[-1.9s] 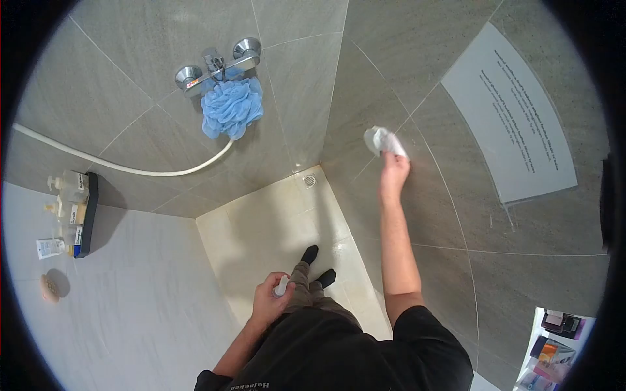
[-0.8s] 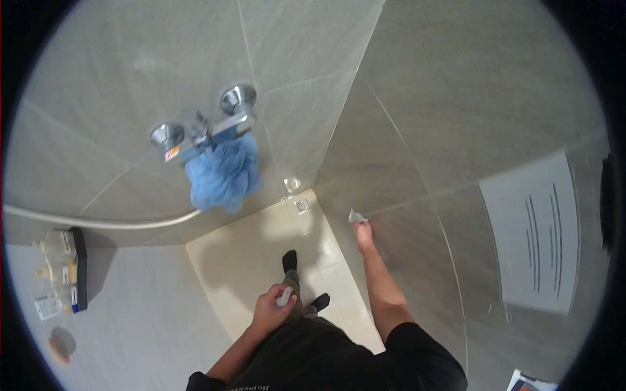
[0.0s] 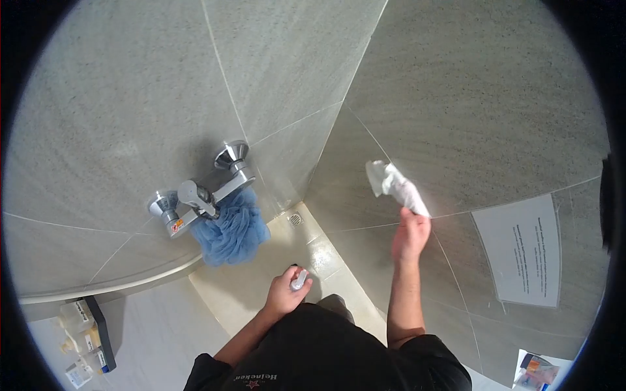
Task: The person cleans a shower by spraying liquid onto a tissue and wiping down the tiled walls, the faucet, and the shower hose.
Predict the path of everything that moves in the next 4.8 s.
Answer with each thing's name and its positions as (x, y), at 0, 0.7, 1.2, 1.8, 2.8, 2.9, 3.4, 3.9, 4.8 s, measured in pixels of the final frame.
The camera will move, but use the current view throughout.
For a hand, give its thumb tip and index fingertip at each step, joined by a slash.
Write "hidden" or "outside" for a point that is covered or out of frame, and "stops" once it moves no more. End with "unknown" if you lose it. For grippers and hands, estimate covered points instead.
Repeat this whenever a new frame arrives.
white tissue: (395, 184) (334, 208) (367, 167) (328, 195) (327, 164) (322, 172) (304, 181) (283, 161) (261, 177)
small clear spray bottle: (299, 280) (266, 294) (272, 291) (262, 299) (267, 295) (264, 296) (264, 308) (266, 303) (260, 306)
left hand: (310, 281)/(303, 274) (277, 292)/(270, 288) (283, 290)/(276, 285) (273, 297)/(266, 293) (277, 293)/(270, 289) (276, 294)/(269, 290) (274, 305)/(268, 302) (277, 300)/(270, 296) (270, 302)/(264, 300)
right hand: (404, 210)/(407, 194) (329, 213)/(331, 214) (379, 184)/(380, 175) (320, 200)/(324, 194) (331, 164)/(329, 174) (324, 173)/(322, 180) (297, 185)/(299, 186) (292, 152)/(283, 154) (262, 179)/(255, 181)

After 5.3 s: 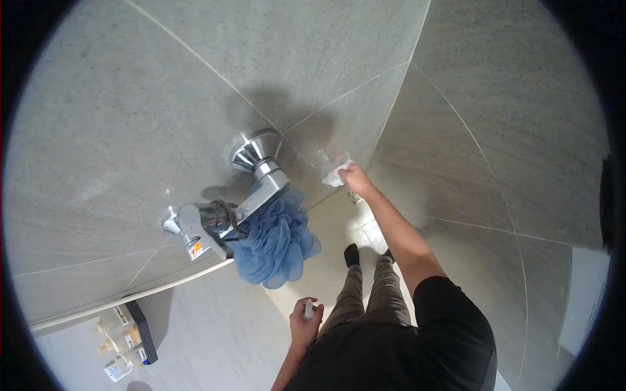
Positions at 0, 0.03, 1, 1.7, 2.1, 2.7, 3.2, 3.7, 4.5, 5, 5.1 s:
white tissue: (335, 176) (337, 176) (365, 131) (352, 149) (281, 17) (514, 198) (506, 309) (460, 286) (448, 290) (452, 300) (448, 302)
small clear spray bottle: (309, 310) (309, 310) (317, 299) (310, 306) (320, 297) (342, 284) (417, 379) hidden hidden hidden hidden
left hand: (322, 306)/(315, 302) (321, 306)/(315, 302) (329, 296)/(323, 291) (323, 305)/(316, 301) (332, 297)/(325, 290) (352, 288)/(347, 279) (453, 377)/(464, 368) unknown
right hand: (339, 171)/(338, 175) (341, 172)/(341, 175) (377, 118)/(374, 125) (363, 134)/(356, 138) outside (526, 232)/(525, 177) (513, 305)/(506, 302) (451, 294)/(456, 290) (449, 288)/(449, 283) (480, 292)/(462, 287) (473, 297)/(460, 293)

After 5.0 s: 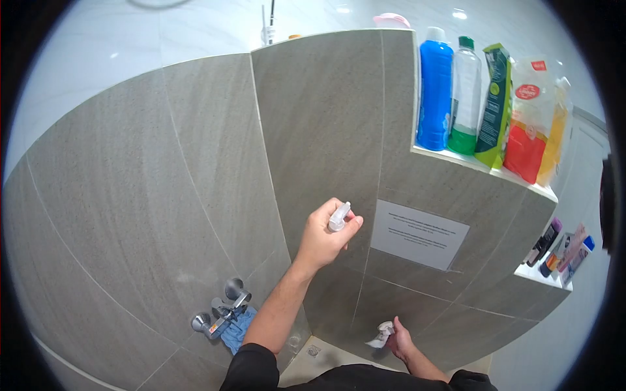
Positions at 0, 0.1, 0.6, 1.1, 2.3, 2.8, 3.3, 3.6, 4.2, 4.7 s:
white tissue: (381, 334) (382, 338) (405, 347) (423, 355) (299, 314) (293, 306) (295, 303) (285, 302) hidden hidden
small clear spray bottle: (338, 220) (345, 227) (309, 256) (341, 367) (247, 383) (250, 379) (248, 378) (243, 381) stops
left hand: (360, 219)/(350, 222) (365, 226)/(355, 230) (325, 242)/(319, 240) (353, 360)/(348, 358) (256, 381)/(253, 379) (258, 377)/(255, 375) (256, 377)/(254, 376) (252, 380)/(248, 378) stops
right hand: (394, 317)/(382, 324) (394, 323)/(385, 329) (417, 332)/(413, 335) (420, 362)/(421, 354) (298, 313)/(296, 313) (294, 308)/(290, 304) (291, 293)/(296, 300) (284, 296)/(282, 299) (278, 287)/(280, 297) (278, 284)/(280, 293)

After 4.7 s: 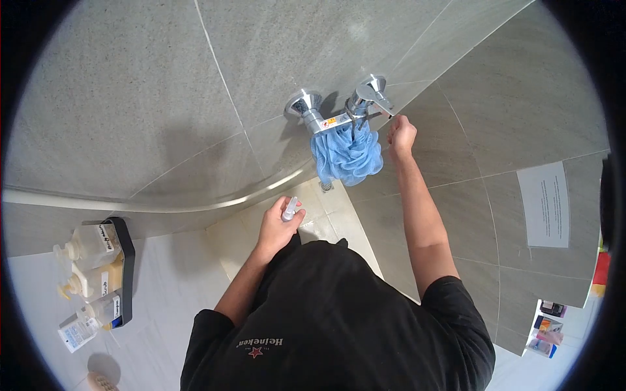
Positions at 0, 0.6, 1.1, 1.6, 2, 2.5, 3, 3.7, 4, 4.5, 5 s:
white tissue: hidden (405, 137) (399, 193) (374, 216) (361, 209) (382, 215) (377, 210) (366, 220) (367, 222) (372, 216) (374, 223)
small clear spray bottle: (290, 209) (304, 210) (343, 217) (342, 210) (340, 207) (322, 199) (354, 216) (336, 204) (340, 205) (342, 207) (336, 204)
left hand: (303, 211)/(298, 206) (316, 213)/(309, 206) (365, 226)/(360, 192) (365, 219)/(360, 192) (366, 219)/(359, 188) (350, 203)/(341, 178) (372, 234)/(371, 202) (360, 216)/(356, 190) (360, 219)/(358, 193) (365, 224)/(362, 195) (360, 218)/(357, 191)
right hand: (399, 115)/(397, 127) (412, 130)/(409, 132) (398, 185)/(396, 184) (380, 210)/(378, 204) (375, 211)/(373, 189) (421, 183)/(415, 181) (391, 185)/(396, 181) (364, 220)/(367, 189) (375, 207)/(375, 197) (372, 202)/(382, 203) (369, 220)/(372, 210)

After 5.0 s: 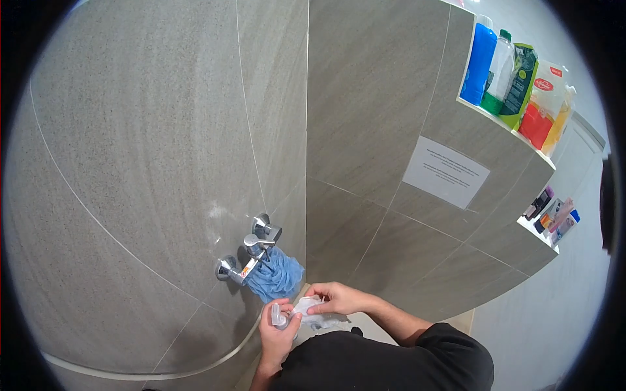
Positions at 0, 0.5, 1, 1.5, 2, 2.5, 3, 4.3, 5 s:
white tissue: (313, 312) (312, 310) (311, 303) (315, 297) (382, 201) (367, 171) outside (468, 120) (456, 148)
small clear spray bottle: (279, 317) (286, 315) (274, 303) (283, 312) (285, 313) (277, 320) (274, 317) (273, 309) (291, 303)
left hand: (300, 315)/(286, 301) (297, 310)/(288, 296) (290, 300)/(274, 287) (304, 307)/(290, 295) (306, 309)/(294, 298) (293, 313)/(284, 304) (288, 309)/(280, 301) (289, 302)/(282, 292) (307, 298)/(299, 288)
right hand: (309, 312)/(308, 304) (317, 298)/(311, 299) (322, 292)/(312, 295) (332, 284)/(313, 280) (396, 212)/(394, 188) (360, 201)/(360, 180) (401, 18)/(408, 0) (448, 144)/(462, 124) (429, 156)/(451, 143)

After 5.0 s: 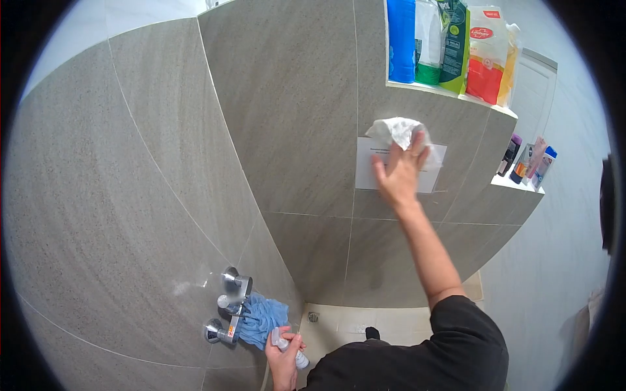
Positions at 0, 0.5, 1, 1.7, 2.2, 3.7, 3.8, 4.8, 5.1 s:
white tissue: (401, 136) (452, 118) (339, 54) (285, 14) (222, 25) (256, 146) (247, 109) (276, 198) (276, 176)
small clear spray bottle: (285, 345) (298, 345) (296, 340) (286, 341) (292, 348) (289, 369) (288, 368) (283, 365) (279, 366)
left hand: (299, 336)/(287, 329) (312, 336)/(302, 328) (307, 331)/(306, 328) (300, 333)/(292, 323) (304, 337)/(293, 328) (298, 360)/(288, 354) (299, 358)/(289, 352) (294, 356)/(284, 350) (289, 356)/(279, 349)
right hand: (374, 155)/(395, 132) (418, 123)/(441, 105) (329, 92)/(335, 55) (276, 56)/(281, 24) (209, 66)/(213, 28) (263, 178)/(253, 156) (249, 143)/(241, 120) (285, 225)/(268, 200) (279, 204)/(267, 177)

